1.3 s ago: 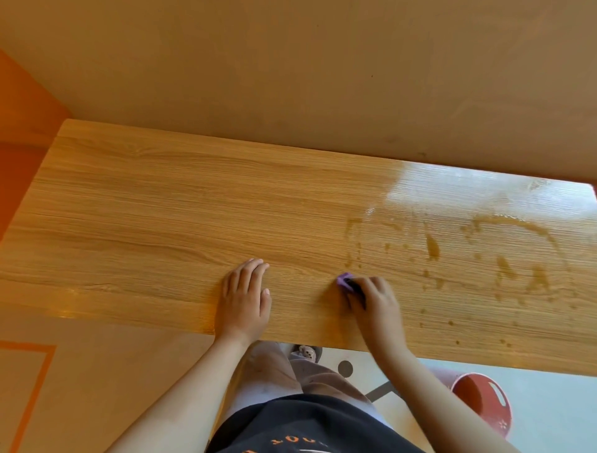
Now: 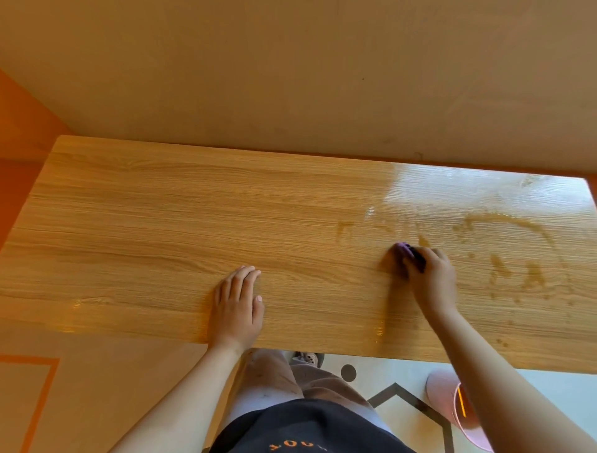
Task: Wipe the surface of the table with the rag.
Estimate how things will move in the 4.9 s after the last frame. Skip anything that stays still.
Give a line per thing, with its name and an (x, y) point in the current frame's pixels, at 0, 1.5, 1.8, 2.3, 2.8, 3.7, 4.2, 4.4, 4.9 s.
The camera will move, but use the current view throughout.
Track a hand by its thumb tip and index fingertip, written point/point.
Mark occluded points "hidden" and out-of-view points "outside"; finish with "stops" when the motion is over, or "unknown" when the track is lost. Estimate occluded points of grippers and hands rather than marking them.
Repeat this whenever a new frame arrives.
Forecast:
purple rag with black trim: (408, 254) (315, 225) (399, 193) (323, 184) (376, 176) (428, 165) (416, 159) (412, 165) (429, 261)
left hand: (258, 298)/(258, 276) (285, 233)/(278, 213) (288, 228)/(280, 212) (286, 229)/(278, 212) (288, 228)/(278, 214) (289, 227)/(278, 214) (379, 234)/(372, 219) stops
right hand: (404, 254)/(407, 249) (312, 225)/(316, 218) (397, 193)/(399, 193) (320, 182)/(326, 180) (373, 176)/(377, 174) (431, 163)/(433, 163) (416, 162)/(414, 152) (416, 166)/(413, 157) (431, 262)/(421, 255)

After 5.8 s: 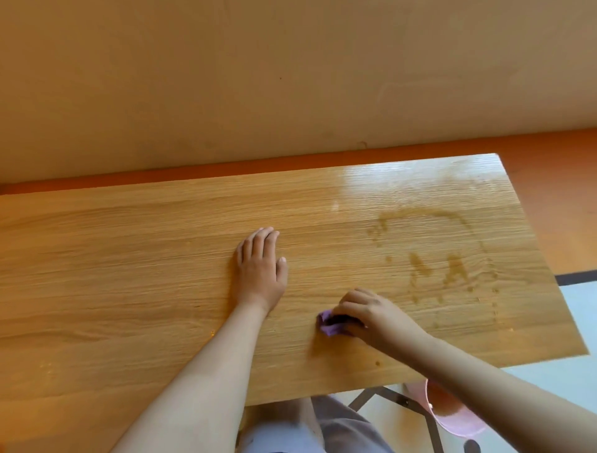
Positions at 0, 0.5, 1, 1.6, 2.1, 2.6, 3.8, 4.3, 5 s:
purple rag with black trim: (336, 323) (323, 320) (397, 355) (442, 352) (311, 335) (424, 303) (432, 238) (333, 230) (339, 213)
right hand: (335, 326)/(331, 314) (323, 328)/(324, 312) (394, 369)/(396, 353) (440, 360)/(444, 347) (309, 346)/(311, 332) (421, 314)/(424, 300) (431, 247)/(436, 237) (329, 234)/(331, 226) (336, 215)/(338, 208)

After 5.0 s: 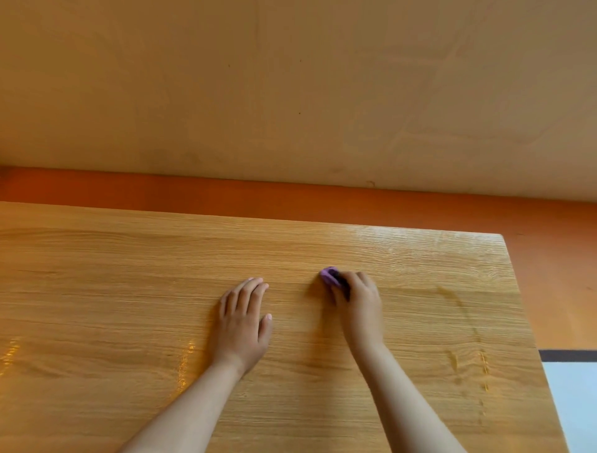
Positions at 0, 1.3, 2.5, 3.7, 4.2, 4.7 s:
purple rag with black trim: (334, 278) (429, 236) (428, 352) (466, 413) outside (512, 441)
left hand: (268, 315)/(265, 290) (268, 315)/(266, 289) (271, 316)/(264, 289) (267, 314)/(264, 288) (368, 392)/(380, 359) (376, 378)/(373, 344)
right hand: (330, 281)/(333, 272) (426, 241)/(433, 234) (434, 369)/(424, 353) (463, 421)/(464, 407) outside/(442, 451) outside/(514, 441)

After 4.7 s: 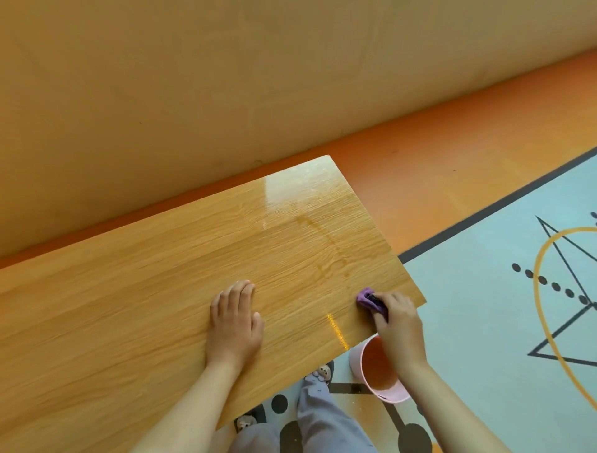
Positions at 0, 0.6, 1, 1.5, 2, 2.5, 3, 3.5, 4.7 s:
purple rag with black trim: (371, 302) (324, 235) (339, 312) (294, 204) (290, 178) (276, 193) (327, 155) (308, 156) (299, 208)
right hand: (376, 314)/(372, 301) (322, 241)/(321, 229) (343, 319)/(334, 310) (294, 208)/(293, 200) (290, 178)/(288, 173) (274, 194)/(274, 188) (332, 157)/(329, 151) (306, 155)/(308, 153) (302, 211)/(297, 202)

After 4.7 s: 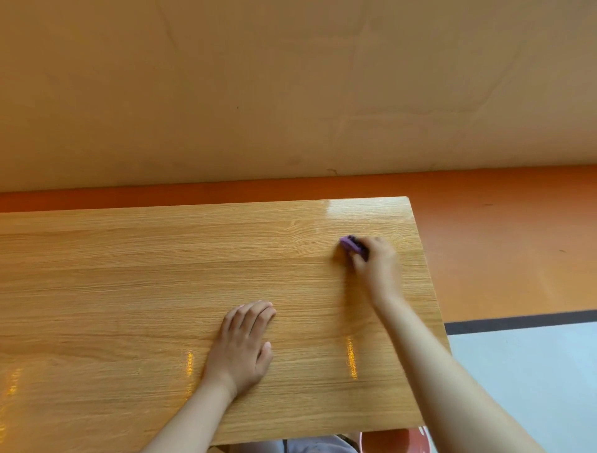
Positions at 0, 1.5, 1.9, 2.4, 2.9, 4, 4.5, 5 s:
purple rag with black trim: (354, 247) (325, 322) (446, 324) (346, 355) (409, 380) (422, 421) (290, 422) outside
left hand: (267, 348)/(273, 315) (271, 345)/(270, 316) (273, 342)/(271, 313) (273, 343)/(270, 313) (273, 343)/(270, 313) (272, 344)/(270, 313) (210, 394)/(221, 368) outside/(159, 436)
right hand: (355, 252)/(354, 239) (331, 330)/(331, 317) (446, 333)/(449, 322) (347, 368)/(349, 352) (412, 402)/(411, 379) (419, 432)/(423, 415) (291, 431)/(299, 410) outside

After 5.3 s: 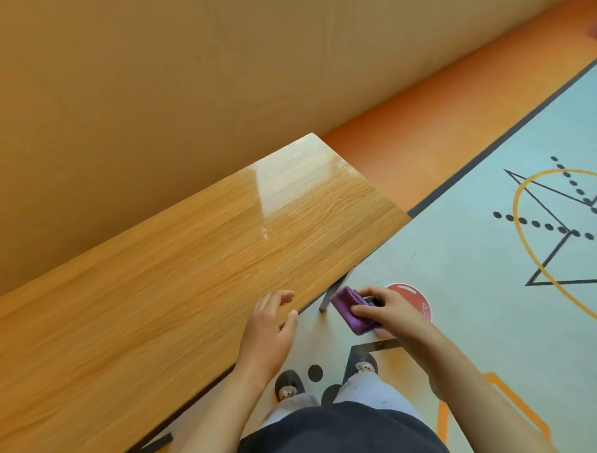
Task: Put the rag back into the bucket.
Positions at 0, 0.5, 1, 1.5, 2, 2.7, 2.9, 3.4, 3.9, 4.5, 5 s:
purple rag with black trim: (354, 309) (443, 310) (473, 301) (473, 260) (491, 265) (518, 238) (495, 248) (515, 251) (512, 254) (424, 307) (384, 313)
left hand: (296, 310)/(298, 293) (432, 307)/(446, 283) (460, 278)/(458, 280) (460, 241)/(458, 243) (479, 224)/(476, 223) (477, 212)/(476, 216) (457, 214)/(471, 217) (510, 265)/(506, 223) (488, 240)/(486, 241) (413, 305)/(412, 295) (374, 313)/(375, 303)
right hand: (348, 309)/(347, 296) (448, 303)/(439, 291) (469, 284)/(458, 293) (494, 266)/(481, 250) (509, 264)/(494, 252) (549, 206)/(527, 202) (520, 236)/(492, 226) (550, 239)/(511, 246) (539, 236)/(515, 233) (436, 309)/(431, 301) (393, 314)/(393, 308)

